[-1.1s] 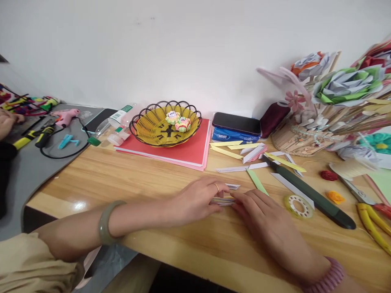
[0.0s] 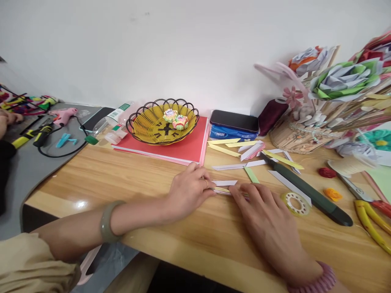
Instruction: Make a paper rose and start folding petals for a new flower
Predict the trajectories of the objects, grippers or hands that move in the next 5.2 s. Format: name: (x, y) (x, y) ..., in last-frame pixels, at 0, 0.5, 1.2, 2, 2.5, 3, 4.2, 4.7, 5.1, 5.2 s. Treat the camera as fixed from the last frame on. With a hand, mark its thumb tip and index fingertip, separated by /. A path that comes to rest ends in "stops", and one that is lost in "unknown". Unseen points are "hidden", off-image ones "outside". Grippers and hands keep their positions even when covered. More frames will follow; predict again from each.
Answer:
stack of folded paper petals: (222, 190) (224, 189) (226, 186) (229, 197) (228, 196) (224, 192) (225, 192) (230, 195) (232, 194) (234, 195)
left hand: (216, 191)/(215, 188) (216, 190)/(212, 183) (214, 187)/(215, 182) (227, 197)/(229, 197) (223, 196)/(231, 193) (213, 194)/(210, 181) (210, 191)/(212, 179) (226, 195)/(232, 196) stops
right hand: (245, 202)/(232, 189) (250, 202)/(238, 186) (249, 198)/(240, 181) (251, 210)/(237, 197) (253, 208)/(239, 194) (255, 213)/(240, 191) (254, 208)/(238, 192) (254, 206)/(238, 193) (252, 203)/(236, 193) (252, 205)/(240, 190)

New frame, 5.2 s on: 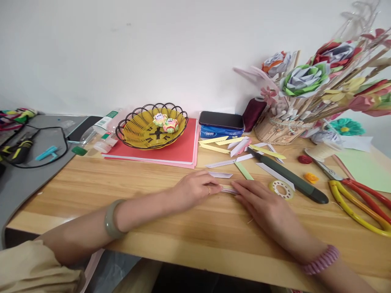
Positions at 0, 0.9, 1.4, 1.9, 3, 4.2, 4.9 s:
left hand: (219, 190)/(224, 190) (221, 189)/(223, 186) (222, 189)/(226, 185) (219, 189)/(223, 188) (239, 204)/(240, 195) (218, 189)/(218, 189) (221, 188)/(220, 187)
right hand: (244, 196)/(232, 184) (230, 201)/(227, 179) (229, 192)/(223, 187) (227, 187)/(227, 192) (257, 204)/(242, 190) (238, 194)/(225, 184) (242, 197)/(237, 173)

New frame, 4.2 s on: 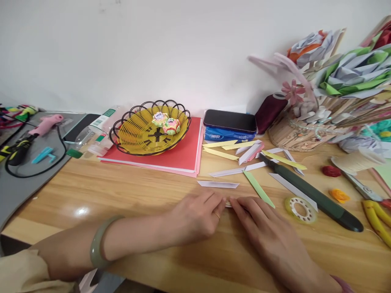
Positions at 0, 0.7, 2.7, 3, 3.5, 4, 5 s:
stack of folded paper petals: (228, 203) (241, 209) (234, 206) (238, 199) (279, 206) (263, 202) (231, 205)
left hand: (222, 207)/(223, 205) (226, 205)/(224, 203) (226, 205)/(226, 202) (229, 199)/(231, 194) (295, 210)/(300, 210) (289, 216)/(285, 210) (222, 206)/(225, 202)
right hand: (247, 217)/(231, 200) (252, 219)/(246, 191) (243, 206)/(235, 206) (250, 203)/(244, 206) (273, 211)/(258, 202) (262, 218)/(247, 205) (251, 209)/(241, 207)

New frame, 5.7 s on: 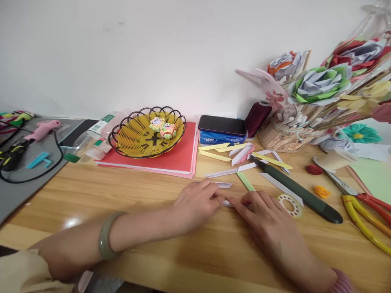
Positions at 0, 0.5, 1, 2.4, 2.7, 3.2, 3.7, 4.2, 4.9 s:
stack of folded paper petals: (226, 203) (225, 203) (227, 202) (247, 204) (238, 197) (239, 206) (235, 185) (230, 185) (229, 199)
left hand: (221, 201)/(218, 200) (221, 200)/(218, 197) (225, 185)/(232, 190) (268, 211)/(255, 225) (248, 202)/(249, 210) (250, 213)/(244, 224) (249, 187)/(248, 192) (238, 194)/(232, 181) (226, 200)/(230, 202)
right hand: (245, 212)/(231, 201) (238, 206)/(224, 194) (237, 204)/(231, 212) (248, 216)/(237, 223) (261, 209)/(254, 201) (289, 160)/(283, 168) (242, 205)/(246, 191) (252, 204)/(241, 194) (238, 207)/(230, 201)

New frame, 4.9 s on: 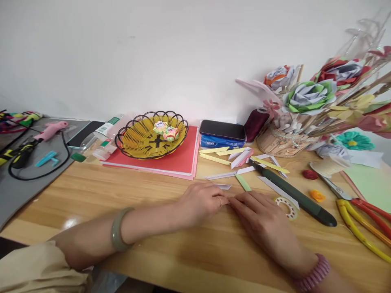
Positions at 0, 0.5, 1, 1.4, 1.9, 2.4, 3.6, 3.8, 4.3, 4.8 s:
stack of folded paper petals: (227, 199) (227, 201) (219, 198) (233, 195) (241, 212) (238, 223) (240, 186) (241, 184) (249, 189) (246, 191)
left hand: (225, 200)/(228, 203) (225, 201)/(228, 208) (207, 193)/(215, 178) (236, 221)/(242, 188) (240, 214)/(239, 218) (244, 233)/(236, 224) (235, 185)/(234, 185) (240, 188)/(235, 185) (263, 192)/(242, 183) (250, 195)/(240, 187)
right hand: (236, 207)/(228, 201) (238, 206)/(229, 199) (234, 206)/(229, 202) (248, 202)/(242, 201) (254, 219)/(241, 208) (250, 221)/(243, 231) (243, 181)/(231, 183) (243, 183)/(231, 187) (251, 188)/(241, 178) unknown

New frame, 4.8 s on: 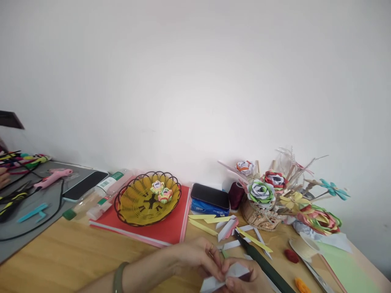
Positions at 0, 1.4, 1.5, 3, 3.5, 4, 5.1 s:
stack of folded paper petals: (225, 278) (215, 268) (216, 271) (203, 281) (205, 282) (205, 281) (205, 254)
left hand: (226, 285)/(220, 271) (217, 267)/(217, 269) (220, 269)/(216, 267) (199, 281)/(203, 280) (198, 282)/(196, 287) (199, 282)/(197, 288) (204, 271)/(203, 236)

